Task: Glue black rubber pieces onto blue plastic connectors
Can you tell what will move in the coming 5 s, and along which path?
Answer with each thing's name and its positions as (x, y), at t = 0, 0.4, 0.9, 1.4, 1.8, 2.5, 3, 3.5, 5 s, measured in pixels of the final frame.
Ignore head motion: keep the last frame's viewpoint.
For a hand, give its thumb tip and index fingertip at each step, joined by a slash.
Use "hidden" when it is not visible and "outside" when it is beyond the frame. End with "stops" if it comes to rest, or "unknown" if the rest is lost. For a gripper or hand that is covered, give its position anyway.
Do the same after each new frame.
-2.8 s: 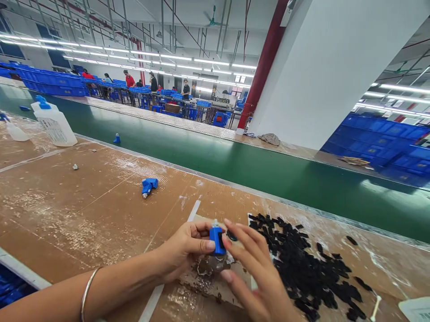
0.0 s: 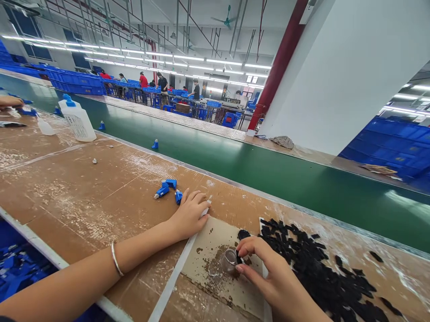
blue plastic connector: (171, 183) (171, 183) (171, 183) (171, 184) (135, 178) (123, 177) stops
blue plastic connector: (162, 191) (162, 191) (162, 191) (160, 192) (134, 195) (130, 195) stops
blue plastic connector: (155, 144) (155, 144) (155, 144) (155, 144) (155, 144) (155, 144) (192, 145) (244, 236) (246, 225)
black rubber piece: (239, 258) (237, 257) (237, 258) (249, 250) (243, 254) (245, 261) (264, 241) (264, 254) (231, 220)
left hand: (206, 214)/(212, 210) (207, 216)/(212, 212) (206, 216)/(214, 212) (191, 197)/(192, 196) (168, 187)/(169, 184) (188, 164)/(187, 159) (196, 146)/(194, 146) (241, 241)/(239, 223) (225, 219)/(232, 211)
right hand: (244, 263)/(241, 259) (243, 263)/(236, 253) (243, 263)/(235, 255) (255, 252)/(250, 239) (245, 260)/(245, 247) (249, 268)/(250, 254) (277, 247)/(265, 228) (271, 262)/(269, 243) (249, 253)/(247, 228)

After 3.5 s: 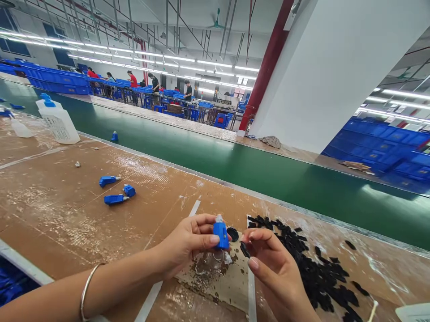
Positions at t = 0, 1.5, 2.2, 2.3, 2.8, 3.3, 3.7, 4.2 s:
blue plastic connector: (220, 234) (219, 224) (201, 213) (196, 212) (140, 188) stops
black rubber piece: (245, 250) (217, 220) hidden hidden hidden hidden hidden hidden
black rubber piece: hidden hidden hidden hidden hidden (249, 238) (226, 254) (225, 254)
left hand: (224, 239)/(224, 223) (211, 219)/(218, 211) (201, 206)/(203, 200) (197, 211)/(203, 198) (177, 209)/(183, 205) (187, 217)/(193, 213) (185, 210)/(185, 206) (192, 213)/(195, 212)
right hand: (251, 257)/(250, 240) (233, 251)/(232, 227) (255, 237)/(243, 233) (255, 238)/(244, 233) (252, 238)/(248, 242) (250, 243)/(248, 237) (231, 261)/(227, 249) (231, 260)/(227, 250)

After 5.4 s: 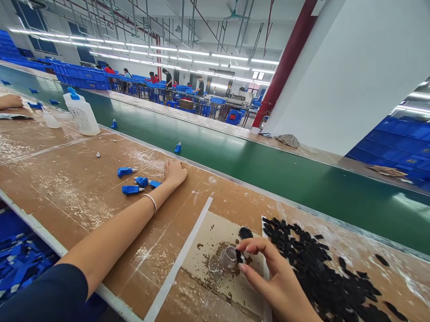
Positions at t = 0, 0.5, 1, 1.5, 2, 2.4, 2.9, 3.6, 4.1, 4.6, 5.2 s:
blue plastic connector: (178, 148) (182, 150) (189, 146) (248, 258) (251, 258) (247, 258) (241, 255) (235, 239) (202, 193) (166, 184) (167, 184)
black rubber piece: (239, 257) (247, 254) (255, 251) (266, 247) (251, 254) (245, 254) hidden hidden hidden hidden hidden
left hand: (183, 169)/(182, 164) (185, 155)/(178, 150) (192, 150)/(192, 147) (232, 256)/(242, 247) (233, 262)/(242, 258) (235, 263)/(239, 261) (229, 265)/(240, 256) (221, 235)/(226, 230) (194, 193)/(196, 193) (189, 196)/(188, 189) (193, 199)/(193, 196)

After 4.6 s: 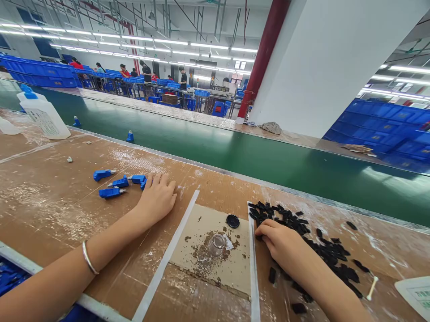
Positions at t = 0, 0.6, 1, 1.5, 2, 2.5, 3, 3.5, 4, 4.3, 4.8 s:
blue plastic connector: (130, 137) (130, 137) (130, 137) (130, 137) (130, 137) (130, 137) (130, 137) (130, 137) (171, 140) hidden (219, 239)
black rubber piece: hidden hidden (256, 236) (226, 242) (225, 242) (234, 235) (226, 245) (224, 253) (236, 231) (246, 229) (236, 240)
left hand: (173, 193)/(172, 186) (178, 196)/(178, 192) (179, 195)/(180, 193) (180, 197)/(181, 195) (180, 197)/(181, 195) (181, 196)/(184, 193) (184, 189)/(184, 184) (176, 163)/(173, 157) (180, 150)/(178, 147) (194, 168)/(192, 159) (222, 238)/(227, 223)
right hand: (271, 235)/(255, 239) (268, 238)/(263, 244) (262, 239)/(256, 238) (232, 246)/(232, 242) (231, 246)/(231, 242) (240, 239)/(243, 232) (233, 251)/(236, 246) (233, 256)/(234, 256) (241, 235)/(249, 231) (254, 233)/(254, 224) (241, 247)/(248, 233)

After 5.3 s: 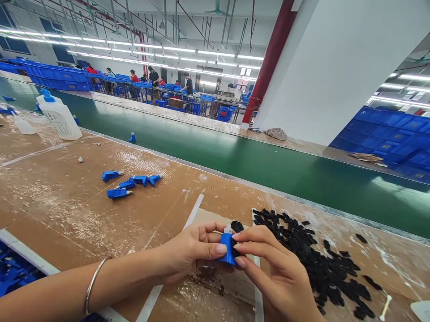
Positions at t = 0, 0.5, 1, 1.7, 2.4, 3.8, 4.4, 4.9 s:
blue plastic connector: (226, 248) (224, 235) (218, 211) (194, 190) hidden (158, 176) stops
black rubber piece: (234, 248) (225, 239) hidden hidden hidden hidden hidden hidden
left hand: (231, 251)/(234, 235) (225, 242)/(233, 226) (210, 206)/(209, 201) (194, 189)/(201, 190) (168, 183)/(177, 175) (185, 193)/(191, 193) (188, 186)/(192, 182) (187, 165)/(190, 160)
right hand: (240, 257)/(235, 253) (229, 269)/(221, 241) (275, 233)/(267, 232) (289, 244)/(279, 244) (285, 243)/(277, 244) (235, 253)/(228, 238) (232, 254)/(223, 242) (234, 248)/(232, 231)

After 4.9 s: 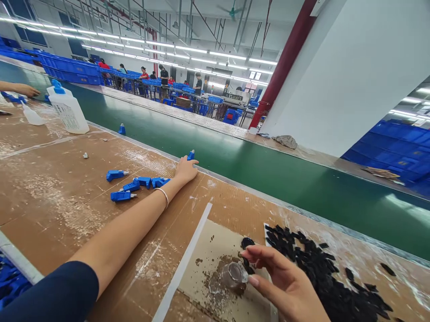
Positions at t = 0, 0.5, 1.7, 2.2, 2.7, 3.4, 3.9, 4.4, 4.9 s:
blue plastic connector: (191, 156) (197, 158) (252, 286) (252, 296) (251, 293) (252, 309) (233, 288) (229, 250) (222, 231)
black rubber piece: (248, 267) (244, 285) (263, 279) (258, 285) (257, 290) (249, 294) hidden hidden hidden
left hand: (195, 168)/(198, 163) (199, 163)/(201, 159) (242, 305)/(247, 310) (242, 318)/outside (240, 316)/(243, 321) (236, 306)/(228, 311) (231, 281)/(216, 297) (224, 243)/(227, 249) (218, 232)/(224, 234)
right hand: (251, 275)/(248, 252) (252, 293)/(241, 270) (271, 296)/(270, 270) (263, 304)/(269, 285) (259, 307)/(261, 296) outside/(267, 291) (326, 260)/(310, 240) (287, 258)/(278, 256) (286, 266)/(275, 268)

